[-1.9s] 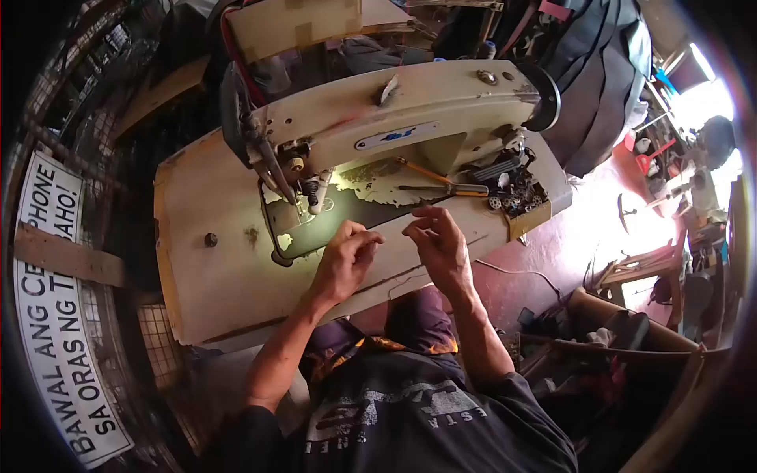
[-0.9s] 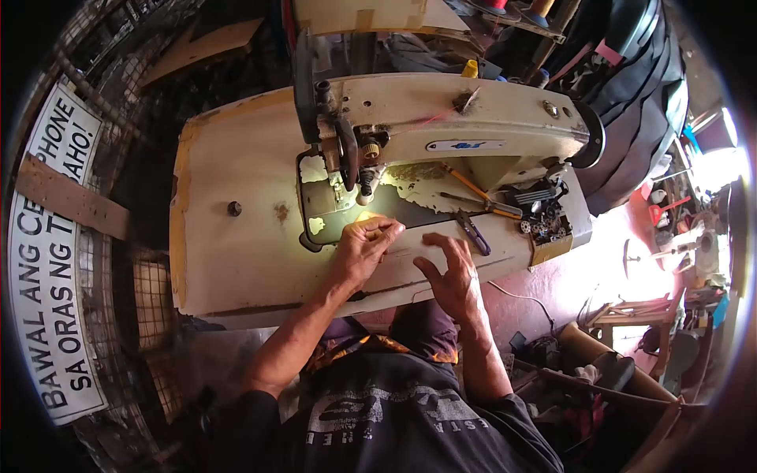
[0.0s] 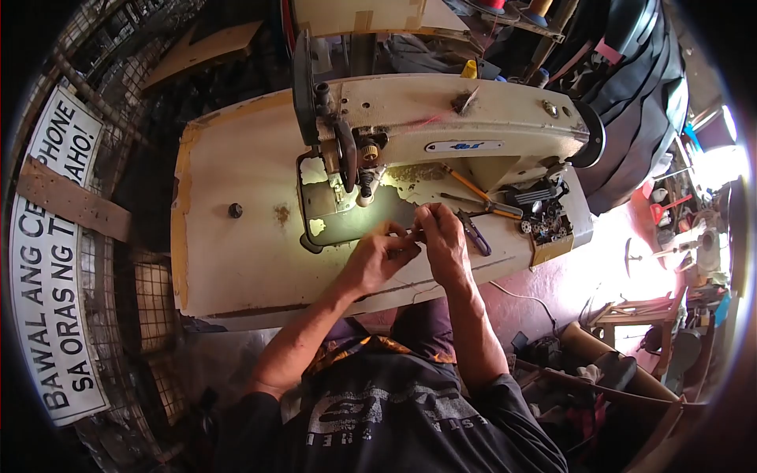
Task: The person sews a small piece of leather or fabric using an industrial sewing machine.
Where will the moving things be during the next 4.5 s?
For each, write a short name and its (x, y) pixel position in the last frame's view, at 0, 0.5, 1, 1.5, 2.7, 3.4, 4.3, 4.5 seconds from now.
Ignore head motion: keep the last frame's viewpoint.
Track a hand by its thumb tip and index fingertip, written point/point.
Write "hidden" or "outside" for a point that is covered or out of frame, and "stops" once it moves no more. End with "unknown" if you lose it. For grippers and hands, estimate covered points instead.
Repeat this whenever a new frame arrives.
small metal bobbin: (414, 235) hidden hidden hidden (383, 248) (376, 285) (366, 281) (366, 286)
left hand: (410, 253)/(416, 244) (382, 205)/(384, 193) (377, 202)/(382, 194) (376, 199)/(381, 195) (377, 254)/(384, 234) (367, 294)/(380, 280) (361, 290)/(371, 268) (364, 299)/(376, 274)
right hand: (420, 210)/(416, 215) (405, 212)/(408, 209) (396, 206)/(398, 205) (397, 205)/(399, 204) (394, 240)/(391, 239) (385, 289)/(387, 283) (351, 298)/(351, 285) (354, 300)/(354, 296)

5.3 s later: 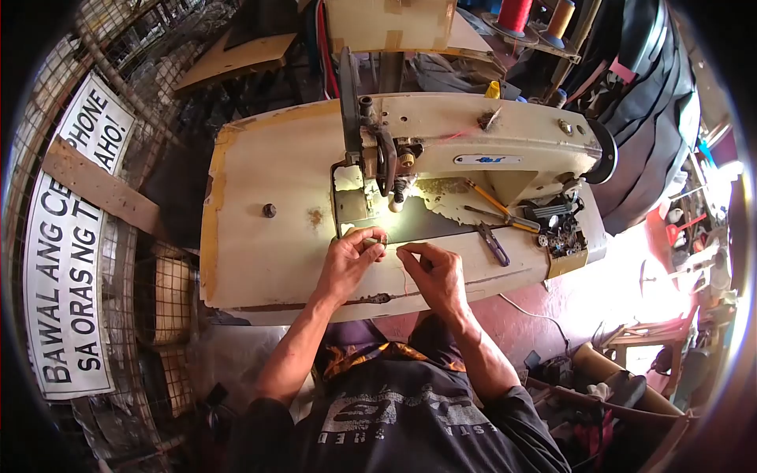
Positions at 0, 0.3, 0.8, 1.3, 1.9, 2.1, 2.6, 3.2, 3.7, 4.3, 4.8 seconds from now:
small metal bobbin: (370, 244) hidden hidden hidden hidden hidden hidden hidden hidden (369, 227) (382, 233)
red thread: (394, 247) (399, 241) (407, 231) (408, 231) (408, 229) (408, 229) (407, 228) (407, 229) (403, 226) (398, 222) (400, 217)
left hand: (382, 248)/(384, 235) (393, 223)/(397, 212) (388, 217)/(394, 212) (389, 215)/(391, 215) (389, 221)/(393, 205) (391, 218)/(391, 218) (386, 214)/(390, 216) (389, 217)/(392, 218) (395, 224)/(400, 216) (373, 226)/(377, 214) (383, 222)/(386, 212)
right hand: (401, 255)/(403, 249) (419, 226)/(422, 226) (418, 229)/(422, 228) (420, 227)/(424, 227) (419, 224)/(422, 225) (419, 224)/(423, 225) (419, 224)/(422, 225) (419, 225)/(422, 225) (423, 214)/(426, 213) (411, 227)/(414, 228) (407, 224)/(410, 223)

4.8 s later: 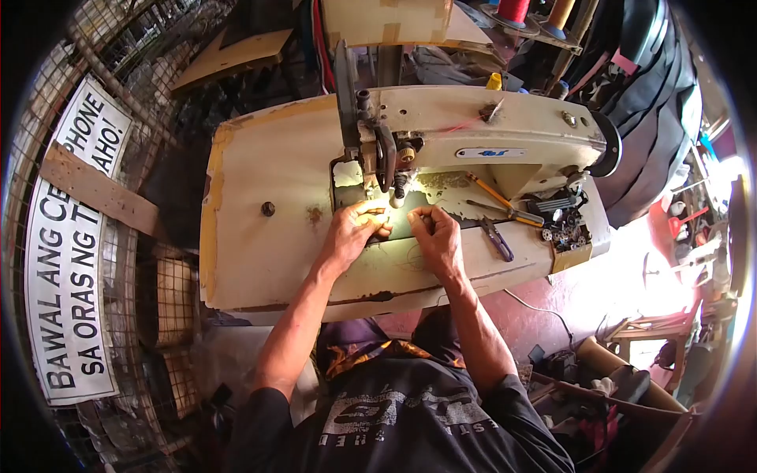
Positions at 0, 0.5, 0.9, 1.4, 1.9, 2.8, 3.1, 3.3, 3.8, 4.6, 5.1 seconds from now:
small metal bobbin: (383, 229) hidden hidden hidden (390, 228) (376, 272) (382, 290) (393, 318) (386, 301) (371, 298) (379, 302)
red thread: (401, 213) (398, 220) (397, 220) (398, 219) (400, 216) (381, 290) hidden hidden hidden hidden hidden
left hand: (384, 218)/(387, 208) (381, 219)/(384, 205) (381, 220)/(386, 203) (381, 219)/(386, 205) (388, 236)/(393, 222) (377, 284)/(387, 264) (381, 304)/(388, 279) (386, 327)/(398, 308) (384, 314)/(394, 294) (367, 311)/(370, 284) (373, 307)/(378, 285)

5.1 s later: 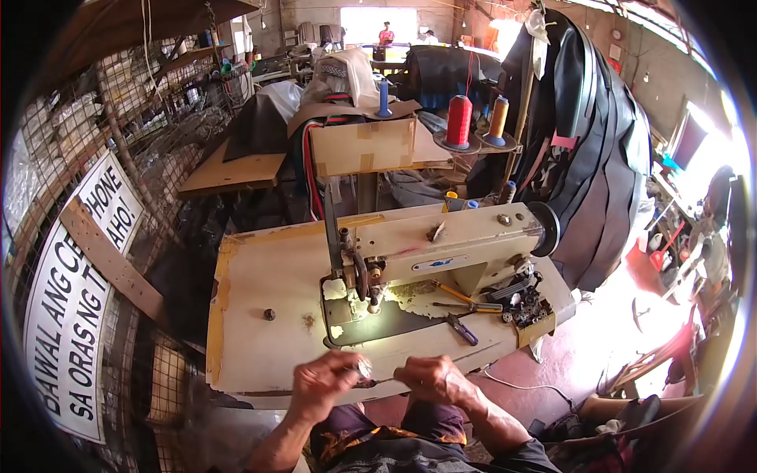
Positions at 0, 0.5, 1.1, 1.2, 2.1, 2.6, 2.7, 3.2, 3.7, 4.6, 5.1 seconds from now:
small metal bobbin: (361, 370) (356, 356) (395, 377) (386, 370) (362, 366) (375, 370) (375, 354) (422, 345) (427, 360) (430, 346) (437, 365)
red thread: hidden (376, 354) hidden hidden (376, 345) (413, 318) (409, 335) (419, 318) (419, 316) hidden hidden
left hand: (356, 374)/(359, 359) (358, 366)/(358, 349) (390, 385)/(395, 370) (381, 377)/(385, 361) (360, 373)/(361, 355) (372, 376)/(375, 361) (373, 360)/(376, 345) (417, 352)/(424, 339) (420, 366)/(426, 353) (425, 355)/(429, 337) (430, 373)/(436, 358)
right hand: (406, 380)/(401, 377) (400, 394)/(390, 390) (409, 352)/(405, 348) (402, 353)/(400, 351) (385, 379)/(382, 375) (419, 380)/(418, 373) (427, 396)/(426, 385) (445, 347)/(445, 341) (442, 350)/(444, 340) (440, 384)/(443, 373) (461, 359)/(462, 348)

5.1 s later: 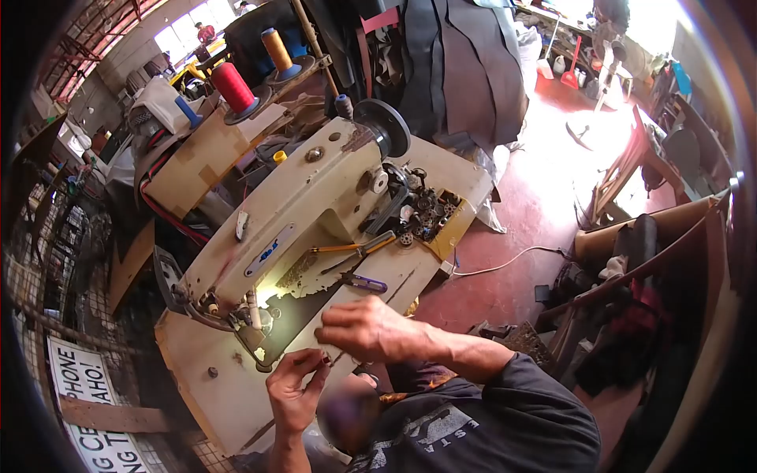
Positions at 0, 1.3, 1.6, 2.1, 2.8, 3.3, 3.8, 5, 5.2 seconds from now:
small metal bobbin: (325, 358) (316, 359) (306, 353) (314, 366) (393, 311) hidden hidden hidden hidden
red thread: hidden hidden (285, 324) (289, 318) (304, 309) (311, 305) (316, 306) (379, 235) (389, 224)
left hand: (324, 370)/(319, 353) (314, 363)/(308, 348) (306, 360)/(301, 346) (314, 375)/(308, 359) (384, 323)/(387, 300) (388, 300)/(394, 285) (387, 306)/(393, 292) (350, 355)/(353, 341) (264, 356)/(252, 339)
right hand: (337, 346)/(327, 337) (332, 359)/(319, 353) (332, 377)/(322, 371) (329, 347)/(321, 342) (398, 312)/(380, 318) (414, 149)/(417, 145) (404, 157)/(404, 158) (450, 167)/(446, 169) (448, 168)/(445, 175)

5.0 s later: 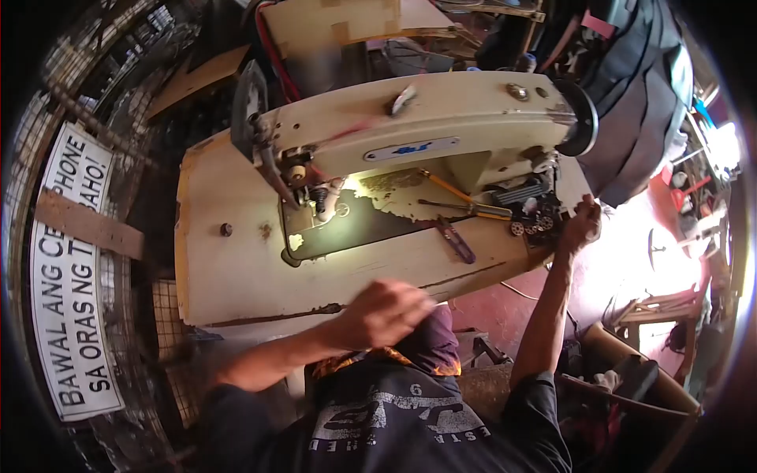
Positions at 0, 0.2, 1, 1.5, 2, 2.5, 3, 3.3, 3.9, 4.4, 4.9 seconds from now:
red thread: (489, 204) (503, 200) (501, 184) (498, 182) (499, 183) (496, 182) (503, 185) (514, 197) (519, 197) (520, 195) (513, 191)
left hand: (412, 313)/(431, 305) (305, 251)/(303, 226) (311, 218)/(307, 213) (310, 218)/(307, 212) (311, 218)/(306, 211) (310, 220)/(306, 213) (309, 224)/(303, 217) (307, 218)/(300, 212) (303, 216)/(294, 218) stops

